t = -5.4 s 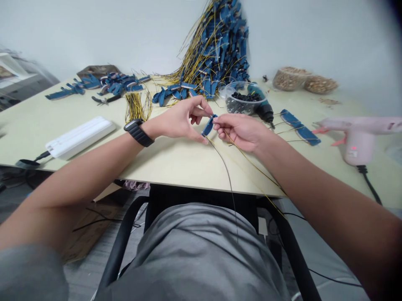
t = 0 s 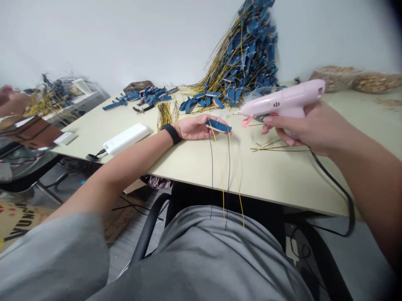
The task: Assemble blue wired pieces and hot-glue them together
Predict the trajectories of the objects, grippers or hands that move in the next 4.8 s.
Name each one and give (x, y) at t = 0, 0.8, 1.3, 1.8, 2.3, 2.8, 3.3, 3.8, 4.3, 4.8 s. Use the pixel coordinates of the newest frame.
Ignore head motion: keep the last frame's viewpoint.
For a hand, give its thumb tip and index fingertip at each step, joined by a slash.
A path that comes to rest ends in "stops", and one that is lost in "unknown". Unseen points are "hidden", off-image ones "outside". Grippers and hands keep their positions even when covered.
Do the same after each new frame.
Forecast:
pink hot glue gun: (286, 103) (282, 108) stops
left hand: (205, 120)/(223, 126) (212, 115)/(219, 124) (211, 114)/(219, 124) (213, 115)/(220, 124) (216, 102)/(222, 124) (218, 113)/(223, 127) (214, 117)/(222, 127) (210, 118)/(222, 126) stops

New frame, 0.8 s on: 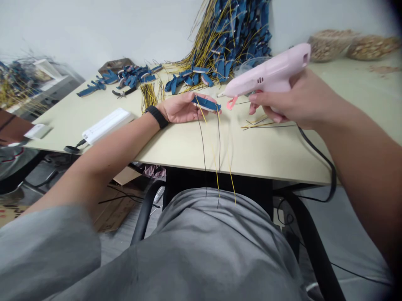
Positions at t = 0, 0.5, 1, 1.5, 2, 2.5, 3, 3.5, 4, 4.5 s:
left hand: (198, 92)/(209, 104) (197, 92)/(208, 104) (200, 93)/(209, 105) (203, 78)/(212, 104) (205, 91)/(212, 107) (201, 95)/(211, 108) (196, 96)/(212, 106) (196, 95)/(212, 107) (194, 97)/(211, 107) (196, 93)/(211, 106)

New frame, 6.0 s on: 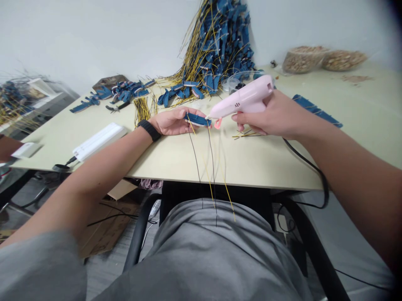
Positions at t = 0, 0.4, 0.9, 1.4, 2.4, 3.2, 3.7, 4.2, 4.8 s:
blue piece with black and yellow wires: (199, 120) (198, 120) (198, 120) (198, 122) (198, 123) (199, 123) (200, 126) stops
pink hot glue gun: (246, 100) (247, 99) (248, 99) (248, 100) (248, 99) (246, 100) (247, 101) (238, 105) (245, 94)
left hand: (190, 108)/(202, 119) (189, 110)/(202, 119) (185, 109)/(203, 120) (187, 110)/(202, 120) (184, 116)/(203, 121) (187, 112)/(202, 121) (189, 118)/(203, 123) (193, 129)/(205, 128) (192, 124)/(204, 126)

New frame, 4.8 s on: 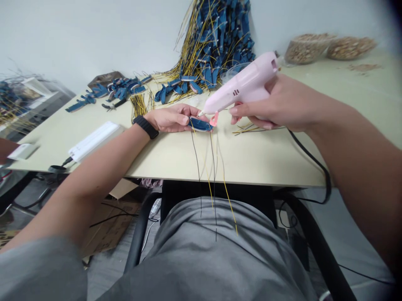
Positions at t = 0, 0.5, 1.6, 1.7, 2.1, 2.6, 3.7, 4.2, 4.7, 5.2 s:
pink hot glue gun: (246, 86) (236, 90) (234, 92) (234, 92) (235, 91) (237, 91) (235, 91) (234, 91) (234, 91) (238, 89)
right hand: (228, 117)/(235, 116) (219, 119)/(224, 119) (221, 119)/(224, 120) (219, 119)/(224, 120) (221, 119)/(228, 120) (217, 121)/(231, 120) (219, 121)/(231, 119) (221, 119)/(230, 119) (221, 119)/(229, 120) (218, 120)/(226, 116)

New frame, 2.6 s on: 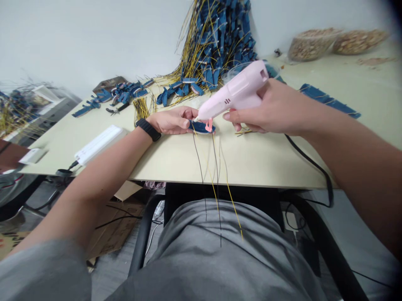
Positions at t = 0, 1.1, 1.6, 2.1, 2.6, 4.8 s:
left hand: (192, 123)/(208, 126) (195, 124)/(209, 125) (195, 124)/(208, 126) (195, 124)/(207, 126) (193, 126)/(209, 125) (190, 131)/(206, 128)

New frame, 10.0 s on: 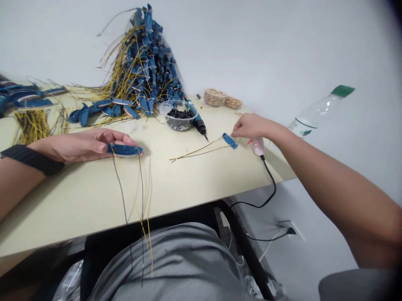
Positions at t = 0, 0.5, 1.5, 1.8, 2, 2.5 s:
blue piece with black and yellow wires: (230, 140) (229, 142) (224, 132) (223, 97) (195, 62) outside
left hand: (114, 149)/(135, 147) (112, 149)/(134, 148) (114, 151)/(135, 148) (109, 155)/(136, 150) (108, 156)/(137, 149) (112, 154)/(138, 146)
right hand: (234, 134)/(236, 138) (233, 140)/(234, 142) (229, 129)/(229, 131) (221, 90)/(223, 91) unknown

